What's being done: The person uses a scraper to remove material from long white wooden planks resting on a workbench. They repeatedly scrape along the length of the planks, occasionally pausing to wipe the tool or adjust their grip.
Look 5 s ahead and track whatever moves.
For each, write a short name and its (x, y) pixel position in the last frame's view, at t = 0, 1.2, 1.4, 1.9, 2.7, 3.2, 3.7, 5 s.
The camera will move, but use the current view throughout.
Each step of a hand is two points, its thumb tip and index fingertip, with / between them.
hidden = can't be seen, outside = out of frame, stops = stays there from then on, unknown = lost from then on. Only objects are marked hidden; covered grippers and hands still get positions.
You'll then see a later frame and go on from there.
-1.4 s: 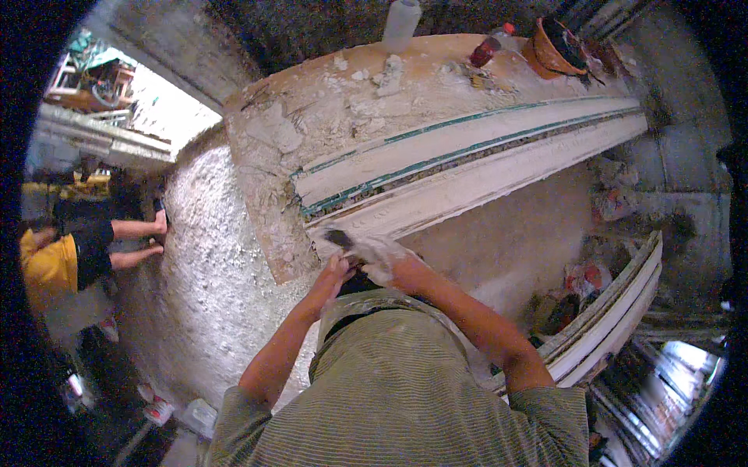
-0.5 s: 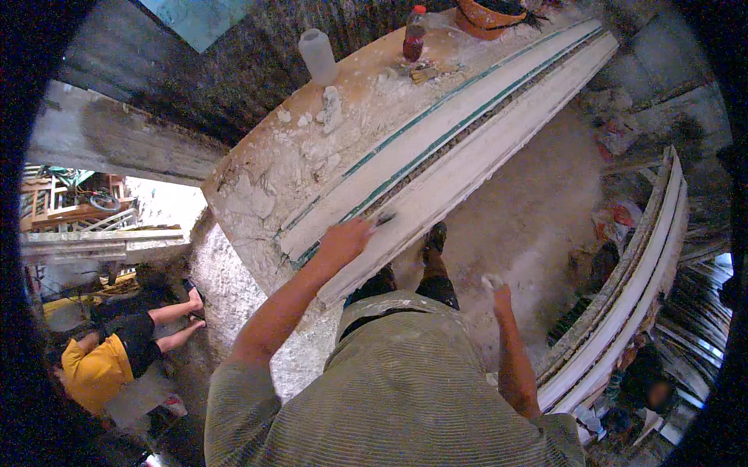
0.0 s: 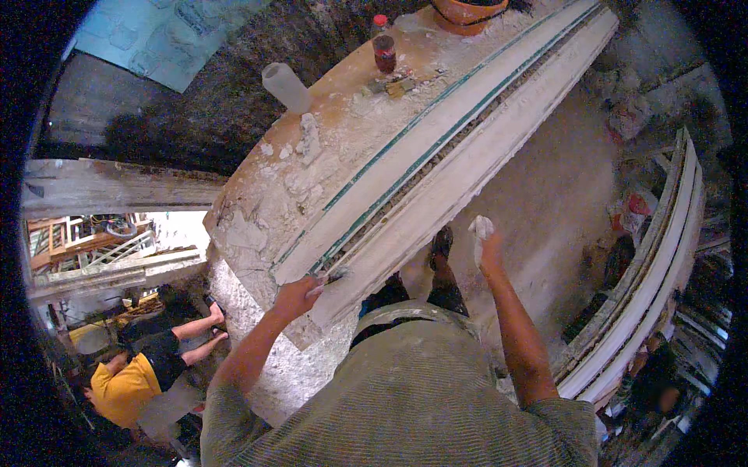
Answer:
small dark hand scraper: (331, 278) (309, 294) (345, 254) (328, 271) (367, 228) (435, 157) (442, 151) (433, 183)
white wiping rag: (480, 231) (453, 261) (454, 272) (463, 272) (559, 231) (546, 214) (562, 214) (571, 180)
left hand: (324, 289)/(325, 278) (308, 306)/(304, 296) (342, 269)/(339, 255) (328, 283)/(324, 269) (369, 238)/(361, 227) (428, 173)/(419, 163) (440, 163)/(435, 155) (429, 195)/(423, 184)
right hand: (477, 223)/(474, 228) (452, 246)/(445, 256) (452, 256)/(446, 264) (459, 260)/(455, 268) (559, 219)/(551, 227) (542, 205)/(538, 213) (557, 203)/(552, 211) (565, 174)/(563, 181)

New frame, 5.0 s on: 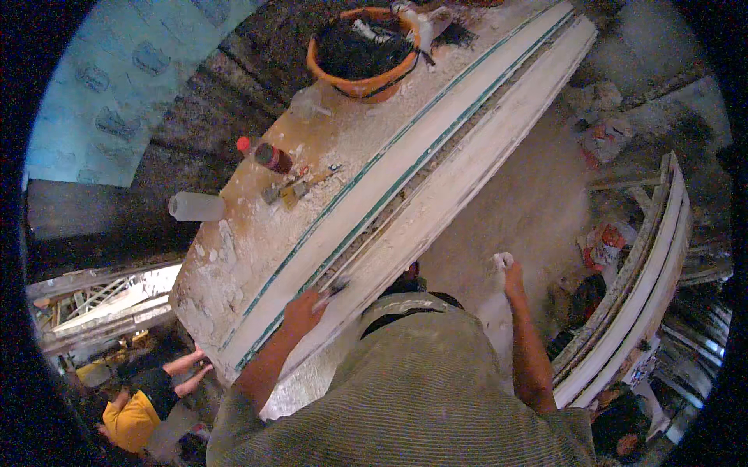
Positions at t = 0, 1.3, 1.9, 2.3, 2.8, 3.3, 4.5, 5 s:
small dark hand scraper: (334, 288) (475, 136) (399, 221) (434, 179) (408, 198) (419, 189) (484, 120) (505, 95)
white wiping rag: (503, 263) (502, 179) (547, 173) (521, 184) (513, 187) (522, 141) (532, 141) (557, 148)
left hand: (329, 302)/(325, 290) (467, 149)/(461, 141) (395, 230)/(393, 232) (427, 191)/(422, 190) (409, 212)/(400, 203) (425, 200)/(413, 186) (485, 134)/(473, 122) (503, 109)/(493, 100)
right hand: (495, 258)/(495, 262) (495, 173)/(495, 173) (540, 164)/(538, 168) (514, 179)/(513, 183) (505, 181)/(505, 177) (513, 135)/(519, 131) (525, 133)/(524, 131) (551, 139)/(549, 139)

